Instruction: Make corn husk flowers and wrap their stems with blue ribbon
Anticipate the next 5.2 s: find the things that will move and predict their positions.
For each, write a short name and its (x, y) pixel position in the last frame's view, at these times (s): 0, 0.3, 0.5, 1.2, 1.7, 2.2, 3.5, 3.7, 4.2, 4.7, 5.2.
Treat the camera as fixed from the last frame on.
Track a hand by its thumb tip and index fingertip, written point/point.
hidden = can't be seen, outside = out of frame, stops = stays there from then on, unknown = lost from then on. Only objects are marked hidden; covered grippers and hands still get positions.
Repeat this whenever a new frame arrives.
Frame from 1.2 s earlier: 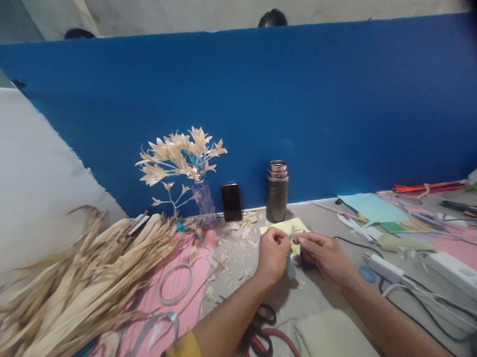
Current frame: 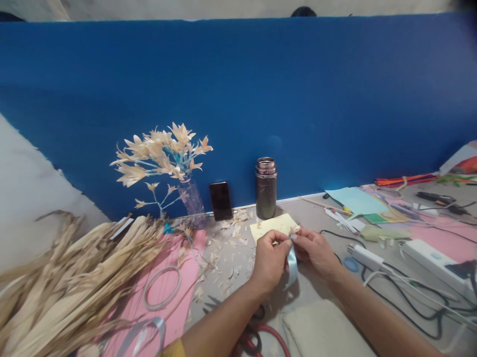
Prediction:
corn husk flower with blue ribbon stem: (291, 241) (290, 242) (287, 243) (272, 231) (275, 229) (277, 231) (282, 232) (277, 229) (277, 222) stops
left hand: (293, 242)/(289, 244) (289, 238)/(286, 239) (285, 236)/(283, 241) (273, 221)/(269, 228) (275, 222)/(271, 227) (280, 223)/(271, 225) (287, 226)/(282, 232) (279, 221)/(273, 228) (277, 218)/(277, 223) (278, 220)/(275, 226) (281, 222)/(275, 227)
right hand: (289, 236)/(296, 244) (287, 238)/(293, 246) (286, 237)/(291, 247) (271, 250)/(280, 256) (271, 245)/(278, 253) (274, 246)/(277, 254) (288, 234)/(281, 249) (302, 227)/(298, 231) (282, 243)/(280, 254) (283, 244)/(281, 253) (288, 239)/(289, 254)

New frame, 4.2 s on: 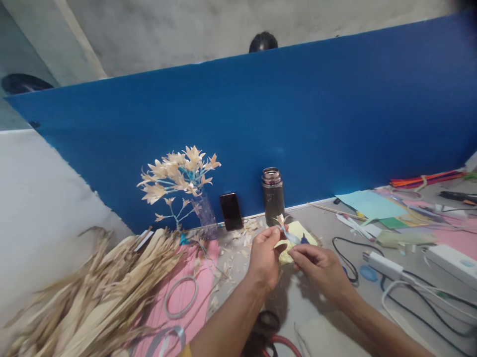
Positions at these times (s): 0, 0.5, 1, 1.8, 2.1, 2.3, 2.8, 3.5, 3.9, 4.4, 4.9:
blue hot glue gun: (305, 243) (305, 243) (305, 243) (305, 243) (310, 260) (315, 257) (337, 218) (305, 240) stops
corn husk flower with blue ribbon stem: (284, 231) (284, 231) (285, 233) (279, 237) (268, 238) (267, 248) (270, 244) (273, 239) stops
left hand: (283, 227)/(285, 232) (285, 228)/(283, 235) (288, 231)/(283, 236) (283, 231)/(281, 235) (274, 235)/(270, 240) (274, 236)/(266, 245) unknown
right hand: (290, 251)/(290, 262) (291, 252)/(290, 262) (296, 247)/(299, 263) (307, 244)/(308, 246) (323, 273)/(319, 259) (322, 271)/(319, 259) (329, 226)/(331, 228) (303, 249)/(300, 250) (304, 249)/(301, 250) (304, 249)/(303, 252) (303, 247)/(308, 253)

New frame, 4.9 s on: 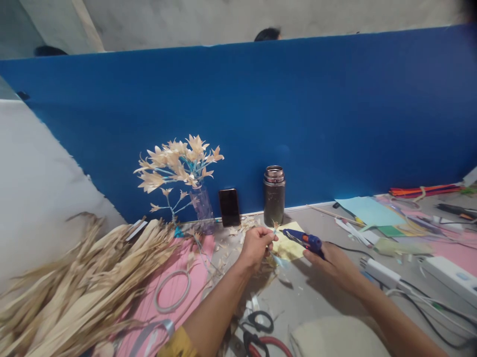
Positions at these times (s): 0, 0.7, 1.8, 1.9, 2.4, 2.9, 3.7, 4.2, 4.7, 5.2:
corn husk flower with blue ribbon stem: (274, 239) (296, 247) (297, 249) (298, 250) (307, 253) (306, 250) (308, 256) (305, 253) (309, 250) (309, 252)
left hand: (279, 233)/(276, 238) (299, 245)/(296, 251) (301, 247)/(296, 250) (303, 248)/(297, 253) (304, 248)/(307, 257) (305, 255)/(303, 260) (307, 256)/(308, 266) (309, 257)/(302, 263) (316, 255)/(311, 259) (313, 256)/(309, 263)
right hand: (303, 249)/(306, 255) (302, 243)/(299, 250) (300, 244)/(300, 251) (300, 245)/(300, 252) (305, 240)/(309, 253) (305, 240)/(309, 250) (308, 247)/(308, 254) (311, 244)/(304, 243) (309, 243)/(312, 252) (311, 244)/(314, 256)

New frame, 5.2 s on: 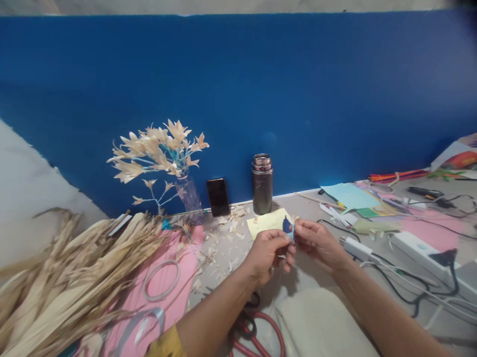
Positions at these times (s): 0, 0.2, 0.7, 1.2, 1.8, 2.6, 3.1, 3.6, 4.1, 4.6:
blue hot glue gun: (288, 228) (288, 228) (288, 228) (288, 228) (293, 237) (320, 212) (284, 232) stops
corn husk flower with blue ribbon stem: (292, 234) (292, 234) (291, 230) (289, 229) (254, 220) (250, 220) (257, 218) (259, 220) stops
left hand: (295, 237)/(292, 245) (296, 239)/(292, 245) (295, 234)/(288, 245) (288, 233)/(282, 239) (257, 224)/(257, 226) (254, 223)/(254, 226) (259, 227)/(257, 226) (263, 228)/(258, 226) stops
right hand: (294, 227)/(297, 238) (293, 228)/(295, 238) (296, 222)/(297, 234) (295, 224)/(288, 227) (302, 246)/(299, 236) (317, 222)/(312, 215) (284, 237)/(286, 242) stops

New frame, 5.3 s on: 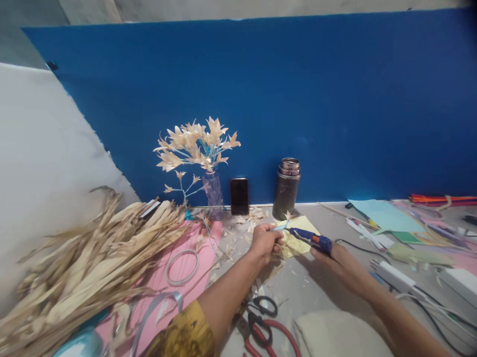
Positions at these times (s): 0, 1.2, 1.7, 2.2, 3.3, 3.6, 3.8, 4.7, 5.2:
corn husk flower with blue ribbon stem: (282, 226) (281, 226) (281, 225) (312, 241) (319, 245) (322, 245) (319, 243) stops
left hand: (287, 233)/(279, 232) (286, 234)/(278, 233) (287, 233)/(278, 231) (315, 253)/(309, 247) (324, 254)/(315, 255) (327, 249)/(320, 257) (325, 250)/(318, 256) (322, 250)/(318, 256) (315, 250)/(304, 247)
right hand: (310, 248)/(308, 252) (310, 248)/(310, 255) (320, 247)/(320, 251) (322, 238)/(311, 237) (328, 239)/(318, 239) (325, 234)/(327, 246) (327, 234)/(316, 237) (327, 234)/(317, 237) (326, 232)/(320, 235)

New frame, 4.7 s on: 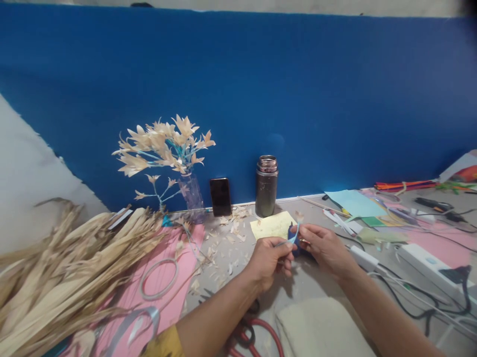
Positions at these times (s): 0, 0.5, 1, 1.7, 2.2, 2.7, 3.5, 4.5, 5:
blue hot glue gun: (294, 236) (294, 236) (296, 245) (315, 208) (283, 219) hidden hidden (281, 219) (280, 220)
corn husk flower with blue ribbon stem: (295, 235) (295, 235) (253, 223) (250, 223) (261, 223) stops
left hand: (298, 244)/(295, 250) (292, 244)/(283, 242) (257, 225)/(253, 227) (255, 226)/(252, 229) (263, 227)/(259, 230) stops
right hand: (301, 228)/(294, 232) (301, 226)/(297, 229) (304, 255)/(302, 244) (321, 218)/(313, 232) (295, 236)/(289, 248) unknown

